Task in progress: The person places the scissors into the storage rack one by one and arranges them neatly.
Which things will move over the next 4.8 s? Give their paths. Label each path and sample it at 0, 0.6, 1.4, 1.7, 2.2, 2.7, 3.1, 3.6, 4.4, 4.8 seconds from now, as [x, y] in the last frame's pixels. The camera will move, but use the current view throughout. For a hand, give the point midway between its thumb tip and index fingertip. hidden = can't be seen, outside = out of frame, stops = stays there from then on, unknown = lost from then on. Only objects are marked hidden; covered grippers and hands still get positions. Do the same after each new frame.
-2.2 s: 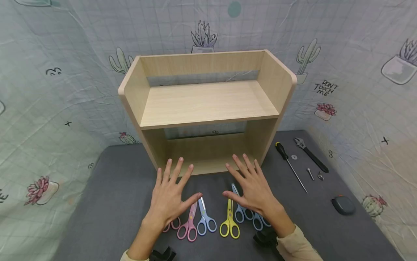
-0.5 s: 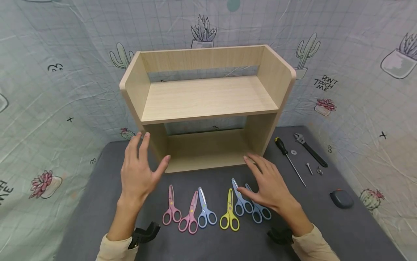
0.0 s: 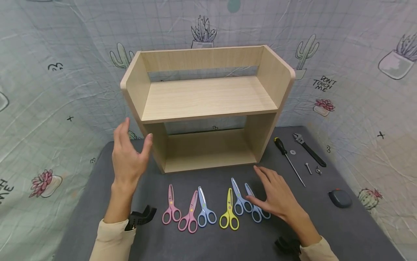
light blue scissors: [256, 206] [256, 206] [256, 206] [256, 205] [256, 203] [250, 191] [241, 182] [228, 166] [195, 122] [181, 109]
left hand: [137, 127] [134, 115] [137, 113] stops
right hand: [250, 183] [253, 198] [254, 212] [254, 214] [255, 212] [250, 199] [240, 191] [227, 175] [195, 132] [179, 118]

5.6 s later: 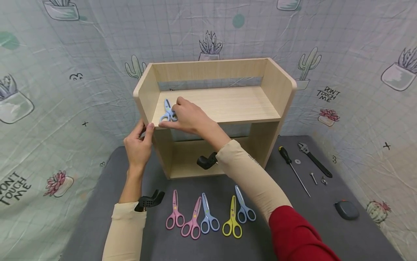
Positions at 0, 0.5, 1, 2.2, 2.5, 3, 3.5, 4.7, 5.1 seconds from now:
right hand: [167, 121] [165, 119] [162, 119] [181, 119] [194, 125] [216, 146] [228, 169] [247, 205] [248, 211]

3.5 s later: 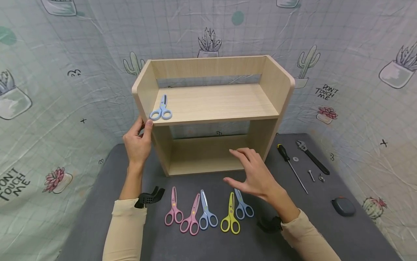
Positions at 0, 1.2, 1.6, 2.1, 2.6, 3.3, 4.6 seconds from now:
light blue scissors: [241, 204] [241, 204] [241, 204] [243, 202] [243, 202] [244, 202] [234, 184]
right hand: [227, 166] [245, 202] [246, 208] [248, 209] [242, 210] [243, 209] [234, 193]

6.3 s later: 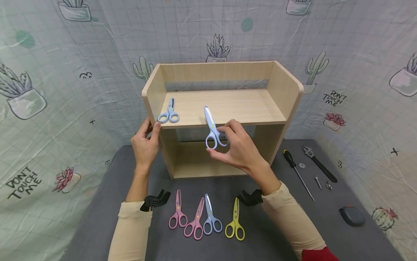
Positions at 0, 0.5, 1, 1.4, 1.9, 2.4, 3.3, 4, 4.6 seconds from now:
light blue scissors: [214, 131] [206, 116] [199, 113] [194, 113] [191, 111] stops
right hand: [213, 141] [205, 125] [197, 120] [192, 119] [187, 117] [187, 115] [188, 115] [190, 126] [183, 161]

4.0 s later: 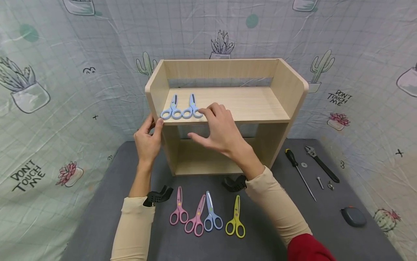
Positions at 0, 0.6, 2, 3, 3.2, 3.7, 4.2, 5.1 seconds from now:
pink scissors: [179, 208] [179, 208] [179, 208] [179, 208] [179, 208] [179, 209] [180, 206] [188, 193]
right hand: [193, 124] [186, 159] [181, 205] [181, 218] [179, 218] [178, 218] [179, 215] [185, 200]

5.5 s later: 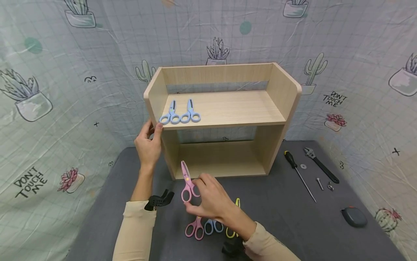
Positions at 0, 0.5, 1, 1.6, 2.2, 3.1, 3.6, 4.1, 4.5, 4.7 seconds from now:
pink scissors: [189, 185] [194, 171] [201, 145] [210, 119] [210, 113] stops
right hand: [188, 195] [192, 182] [199, 156] [208, 127] [210, 121] [208, 118] [208, 116] [208, 117] [205, 127] [204, 137]

